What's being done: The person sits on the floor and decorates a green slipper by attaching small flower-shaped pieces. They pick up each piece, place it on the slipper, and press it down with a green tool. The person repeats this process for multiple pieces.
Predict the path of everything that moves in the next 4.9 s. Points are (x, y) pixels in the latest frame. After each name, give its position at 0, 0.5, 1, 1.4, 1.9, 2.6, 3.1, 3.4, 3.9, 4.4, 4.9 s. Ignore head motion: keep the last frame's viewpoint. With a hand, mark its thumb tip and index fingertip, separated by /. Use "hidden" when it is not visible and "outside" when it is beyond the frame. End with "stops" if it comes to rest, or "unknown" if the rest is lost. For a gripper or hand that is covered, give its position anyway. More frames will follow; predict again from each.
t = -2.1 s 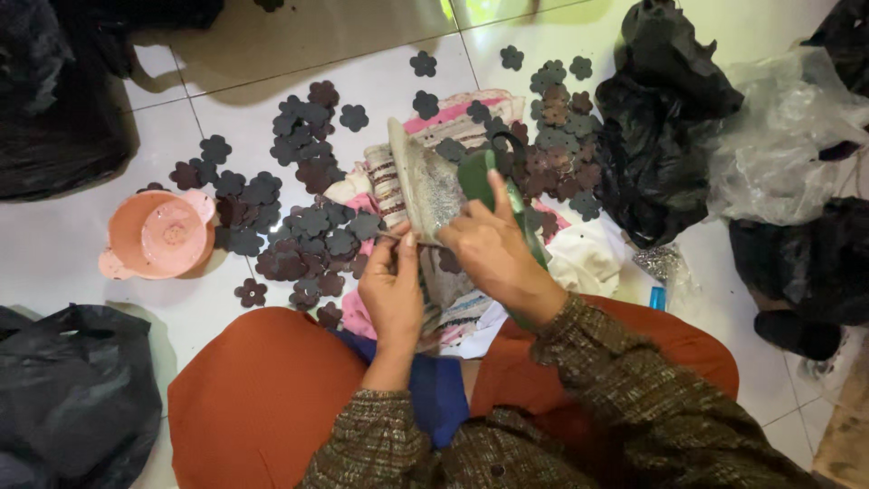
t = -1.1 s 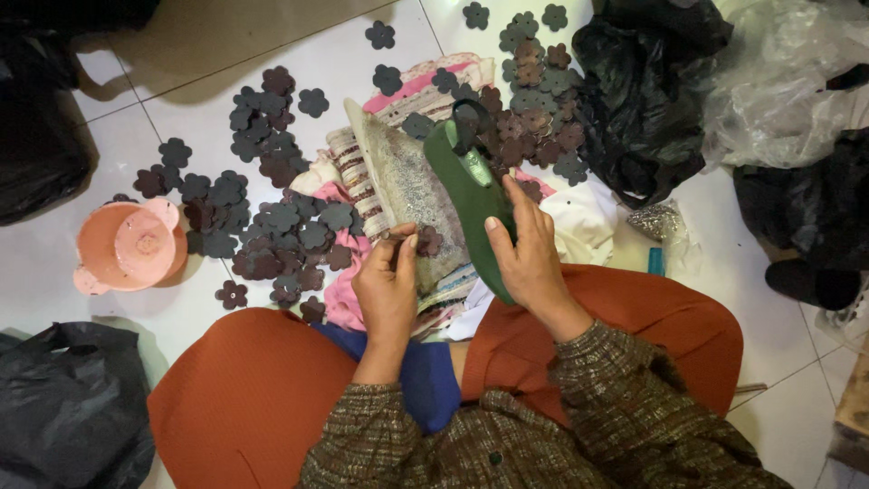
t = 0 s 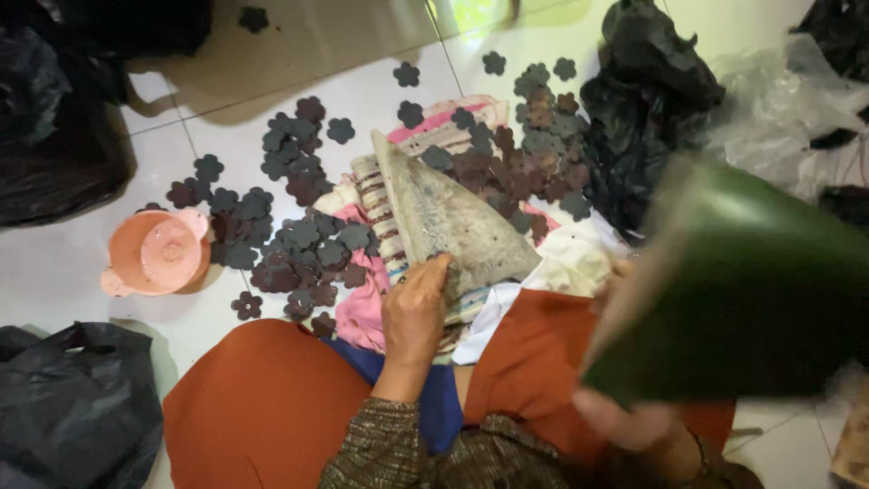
green shoe last: (733, 292) (478, 309) (459, 311) outside (634, 364) (473, 232) (489, 222) (489, 222) (489, 222) (505, 208) (506, 218)
thin metal punch: (434, 257) (434, 256) (434, 256) (433, 256) (435, 254) (418, 263) (434, 269) (444, 273) (402, 248) (419, 252) (436, 258)
dark leather flower piece: hidden hidden hidden hidden hidden (450, 254) (468, 265) (479, 267) (535, 209) hidden hidden
left hand: (437, 276)/(445, 260) (436, 285)/(441, 270) (437, 279)/(438, 277) (432, 277)/(438, 258) (434, 277)/(438, 261) (432, 260)/(429, 251) (454, 271)/(448, 264) (456, 275)/(460, 257) (405, 252)/(404, 231) (436, 253)/(412, 240) (449, 255)/(427, 237)
right hand: (572, 388)/(629, 287) (495, 370)/(533, 281) (500, 364)/(525, 288) (553, 378)/(630, 277) (525, 381)/(526, 316) (494, 266)/(520, 216) (480, 275)/(488, 246) (490, 267)/(500, 236) (553, 221)/(572, 185) (481, 276)/(530, 212) (497, 273)/(539, 206)

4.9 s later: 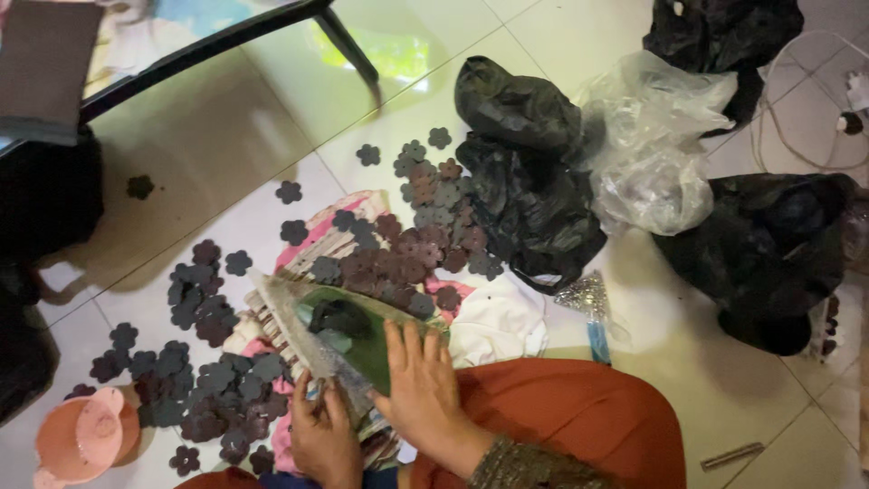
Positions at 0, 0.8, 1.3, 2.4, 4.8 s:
green shoe last: (360, 342) (385, 347) stops
left hand: (330, 384)/(306, 371) (353, 388)/(333, 373) (362, 375)/(344, 367) (385, 415)/(339, 412) outside
right hand: (372, 397)/(394, 318) (681, 388)/(699, 352) (646, 396)/(672, 349) (660, 426)/(683, 373) outside

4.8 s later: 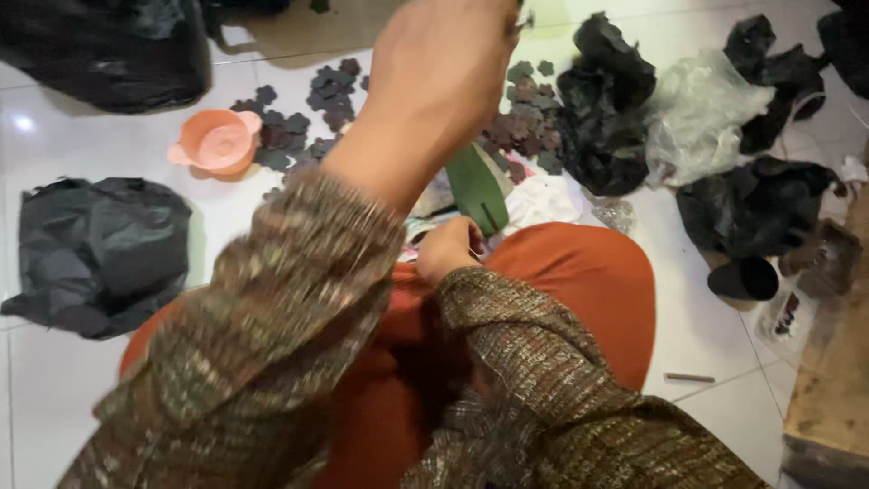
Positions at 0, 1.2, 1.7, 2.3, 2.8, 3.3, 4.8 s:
green shoe last: (474, 183) (474, 183) (474, 183) (474, 183) (474, 183) (474, 183) (460, 149)
thin metal punch: hidden (248, 148) (185, 107) (193, 113) (232, 69) (287, 96) (400, 146)
dark leather flower piece: hidden hidden hidden hidden hidden (352, 128) (429, 148)
left hand: (502, 33)/(496, 33) (239, 123)/(242, 118) (189, 101)/(183, 94) (200, 107)/(192, 100) (239, 62)/(240, 59) (289, 88)/(288, 85) (412, 150)/(413, 143)
right hand: (443, 260)/(460, 258) (410, 262)/(420, 262) (409, 255)/(413, 260) (410, 257)/(423, 261) (374, 193)/(384, 198) (350, 133)/(354, 120) (474, 178)/(487, 123)

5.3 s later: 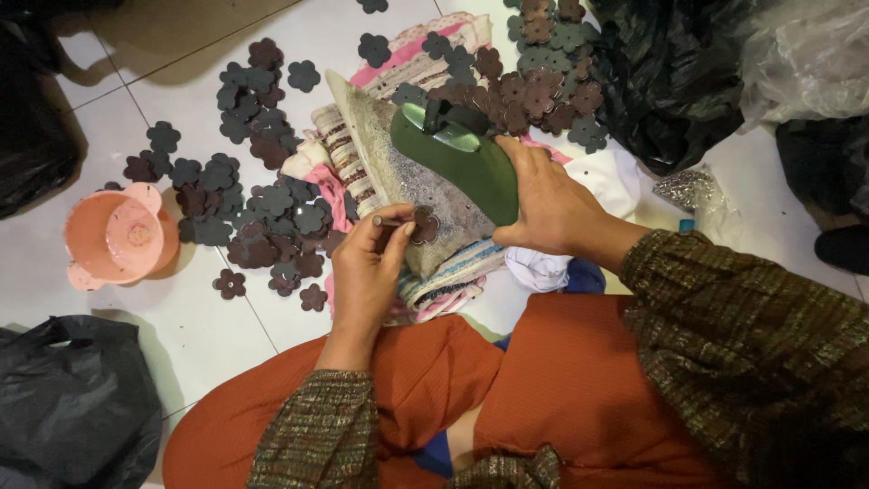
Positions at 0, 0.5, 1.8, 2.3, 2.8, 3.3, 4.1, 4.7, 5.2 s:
green shoe last: (462, 163) (459, 162) (823, 280) (524, 208) (457, 218) (418, 201) (392, 186) stops
thin metal punch: (394, 221) (421, 223) (402, 227) (413, 226) (413, 226) (358, 216) (190, 211) (138, 208) (205, 196)
dark leather flower piece: (424, 224) (424, 224) hidden hidden hidden (393, 223) (427, 209) hidden hidden
dark leather flower piece: hidden hidden hidden hidden hidden hidden hidden (296, 252) (345, 234)
left hand: (409, 227)/(408, 210) (425, 232)/(430, 208) (396, 237)/(407, 213) (403, 242)/(413, 218) (408, 239)/(413, 221) (375, 221)/(376, 204) (209, 205)/(201, 176) (133, 206)/(150, 180) (208, 190)/(219, 169)
right hand: (498, 237)/(504, 139) (496, 238)/(503, 137) (508, 444)/(553, 327) (518, 383)/(572, 252) (467, 309)/(509, 220) (450, 217)/(481, 149) (451, 213)/(455, 175) (307, 254)/(316, 228) (366, 227)/(361, 218)

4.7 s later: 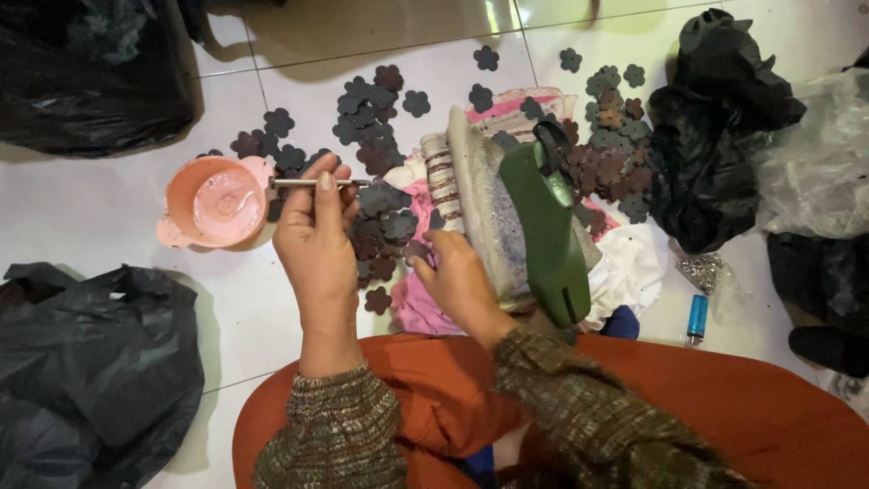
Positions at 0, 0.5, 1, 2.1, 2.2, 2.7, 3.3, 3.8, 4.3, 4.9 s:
green shoe last: (546, 231) (546, 231) (546, 231) (557, 206) (555, 207) (558, 209) (586, 275) outside (683, 225) (581, 230)
thin metal punch: (319, 182) (371, 186) (443, 209) (496, 233) (499, 233) (532, 243) (515, 249) (524, 236) (520, 235) (515, 239)
dark leather flower piece: (415, 253) (467, 246) (506, 245) (558, 246) (558, 246) (558, 246) hidden hidden hidden hidden
left hand: (323, 179)/(332, 161) (381, 181)/(385, 166) (465, 221)/(464, 208) (509, 241)/(510, 228) (510, 242)/(509, 231) (525, 251)/(537, 240) (506, 255)/(521, 245) (510, 245)/(525, 231) (510, 250)/(525, 236) (518, 243)/(514, 237)
right hand: (413, 258)/(426, 237) (476, 244)/(468, 236) (520, 243)/(510, 238) (534, 275)/(591, 212) (535, 279)/(591, 213) (554, 278)/(603, 223) (576, 345)/(620, 273) (666, 372)/(735, 311) (625, 345)/(695, 280) (566, 289)/(616, 237)

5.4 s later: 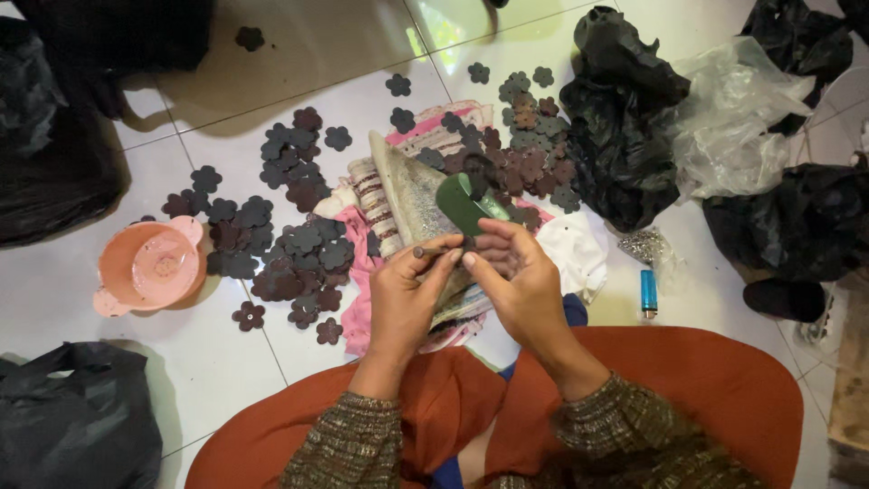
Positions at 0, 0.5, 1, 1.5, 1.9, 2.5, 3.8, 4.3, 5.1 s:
green shoe last: (471, 211) (471, 211) (471, 211) (471, 211) (471, 211) (471, 211) (486, 227) (486, 231) (637, 283)
thin metal punch: (433, 251) (449, 259) (131, 260) (157, 248) (202, 235) (342, 241) (423, 256) (450, 258) (456, 257)
dark leather flower piece: hidden hidden hidden hidden (309, 258) (443, 269) (454, 267) (454, 267) hidden
left hand: (453, 257)/(454, 241) (463, 264)/(455, 215) (136, 251)/(94, 216) (150, 245)/(134, 222) (195, 230)/(193, 211) (352, 246)/(343, 217) (433, 264)/(434, 251) (452, 270)/(457, 260) (441, 271)/(452, 256)
right hand: (473, 260)/(483, 227) (486, 255)/(490, 231) (537, 215)/(563, 175) (329, 285)/(321, 268) (317, 258)/(310, 247) (455, 261)/(450, 253) (472, 256)/(506, 207) (494, 302)/(528, 220) (530, 361)/(588, 284)

